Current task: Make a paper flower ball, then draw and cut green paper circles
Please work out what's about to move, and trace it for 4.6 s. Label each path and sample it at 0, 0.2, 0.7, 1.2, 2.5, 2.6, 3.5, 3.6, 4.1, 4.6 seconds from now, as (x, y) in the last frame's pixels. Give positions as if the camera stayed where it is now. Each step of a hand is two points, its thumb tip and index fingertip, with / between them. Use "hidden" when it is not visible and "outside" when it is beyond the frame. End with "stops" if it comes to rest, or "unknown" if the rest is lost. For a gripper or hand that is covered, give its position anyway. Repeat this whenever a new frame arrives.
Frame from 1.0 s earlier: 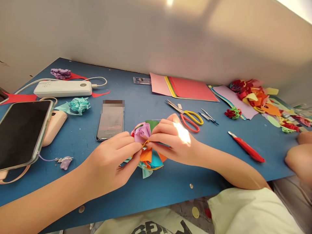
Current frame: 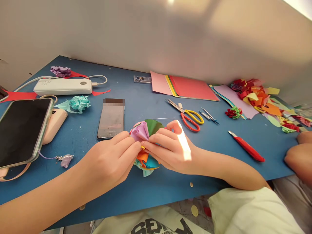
multicolored paper flower ball: (147, 144) (147, 144) (150, 149) (150, 148) (152, 147) (151, 146) (151, 139) (151, 137) (149, 132) (151, 132)
left hand: (135, 151)/(138, 156) (138, 151)/(136, 160) (137, 157)/(137, 164) (142, 156)/(134, 172) (139, 157)/(144, 162) (140, 156)/(147, 158) (136, 148)/(142, 144) (137, 148)/(143, 145) (132, 137)/(135, 133) (125, 121)/(126, 119)
right hand: (153, 145)/(150, 147) (150, 149)/(152, 150) (150, 152)/(153, 154) (155, 149)/(161, 160) (150, 153)/(153, 157) (150, 154)/(153, 157) (162, 139)/(166, 138) (163, 143)/(167, 143) (178, 138)/(178, 140) (174, 135)/(178, 140)

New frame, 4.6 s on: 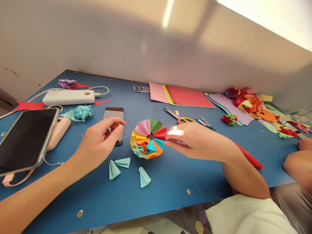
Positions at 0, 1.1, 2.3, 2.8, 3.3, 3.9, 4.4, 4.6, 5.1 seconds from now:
multicolored paper flower ball: (148, 138) (144, 144) (144, 148) (145, 148) (145, 149) (146, 146) stops
left hand: (124, 128)/(125, 127) (132, 143)/(138, 140) (134, 155)/(138, 157) (135, 157)/(141, 158) (135, 156)/(135, 157) (133, 156)/(138, 156) (135, 157)/(139, 161) (137, 160)/(143, 159) (137, 156)/(144, 153)
right hand: (169, 141)/(173, 146) (146, 149)/(148, 148) (150, 153)/(148, 150) (149, 153)/(150, 152) (147, 153)/(149, 152) (149, 150)/(151, 151) (149, 151)/(149, 151) (145, 143)/(156, 143) (149, 139)/(149, 141)

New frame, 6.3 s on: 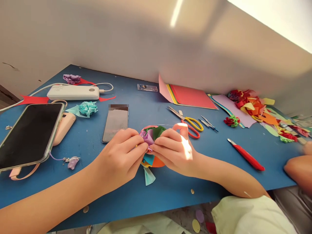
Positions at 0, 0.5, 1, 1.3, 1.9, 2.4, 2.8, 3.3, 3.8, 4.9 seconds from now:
multicolored paper flower ball: (153, 146) (152, 144) (151, 144) (153, 145) (146, 139) (150, 139) (151, 140) (150, 139) (151, 136) (150, 141)
left hand: (142, 149)/(149, 149) (143, 146)/(150, 148) (144, 151)/(149, 152) (147, 152)/(145, 156) (125, 124)/(127, 131) (127, 133)/(131, 136) (129, 135)/(133, 137) (129, 132)/(131, 135) (129, 133)/(131, 136) (144, 151)/(149, 145)
right hand: (155, 147)/(157, 150) (162, 146)/(153, 144) (158, 146)/(153, 145) (155, 146)/(155, 148) (161, 136)/(157, 138) (161, 144)/(160, 145) (160, 146)/(160, 147) (162, 141)/(161, 142) (164, 138)/(163, 139) (153, 147)/(152, 144)

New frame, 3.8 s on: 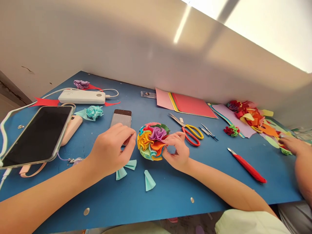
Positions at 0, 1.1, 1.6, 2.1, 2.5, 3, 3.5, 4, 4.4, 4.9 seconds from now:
multicolored paper flower ball: (154, 141) (152, 145) (151, 147) (152, 147) (152, 146) (152, 149) stops
left hand: (133, 137)/(135, 140) (147, 155)/(151, 149) (140, 150)/(144, 148) (142, 150)/(146, 152) (143, 149)/(141, 148) (140, 160)/(146, 157) (143, 161)/(148, 156) (144, 154)/(149, 154) (144, 156)/(149, 153) (145, 155)/(147, 157)
right hand: (165, 143)/(165, 144) (155, 151)/(155, 148) (151, 149)/(151, 149) (151, 150)/(150, 146) (152, 149)/(151, 146) (151, 159)/(152, 153) (152, 158)/(152, 153) (151, 154)/(153, 148) stops

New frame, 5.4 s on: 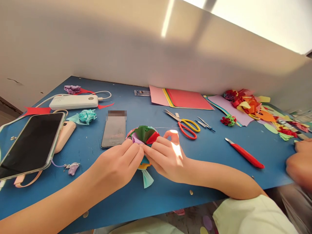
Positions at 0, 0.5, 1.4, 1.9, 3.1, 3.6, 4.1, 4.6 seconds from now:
right hand: (151, 151)/(145, 147) (149, 152)/(149, 153) (149, 151)/(150, 152) (148, 150)/(150, 151) (148, 150)/(148, 148) (148, 149)/(149, 145) (148, 150)/(149, 147) (147, 151)/(149, 147)

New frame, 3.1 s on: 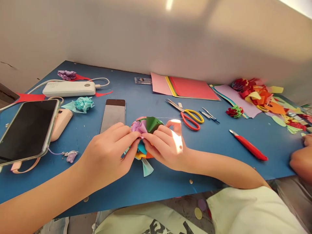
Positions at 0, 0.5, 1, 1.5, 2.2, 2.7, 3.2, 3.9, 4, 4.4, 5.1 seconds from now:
multicolored paper flower ball: (147, 137) (147, 137) (148, 138) (147, 138) (148, 138) (148, 139) (149, 138) (149, 136) (147, 135) (148, 129) (148, 125)
left hand: (135, 141)/(141, 137) (134, 142)/(133, 143) (136, 139)/(137, 137) (134, 141)/(137, 142) (135, 143)/(139, 138) (135, 144)/(138, 142) (134, 143)/(142, 138) (138, 144)/(138, 151) (136, 142)/(136, 150) (129, 135)/(134, 137) (124, 115)/(125, 117)
right hand: (147, 139)/(147, 138) (147, 138)/(149, 135) (147, 140)/(149, 136) (146, 141)/(148, 137) (147, 141)/(150, 138) (146, 140)/(149, 138) (147, 142)/(148, 137) (146, 147)/(146, 141) (147, 145)/(146, 138) (162, 130)/(157, 117) (166, 117)/(158, 114)

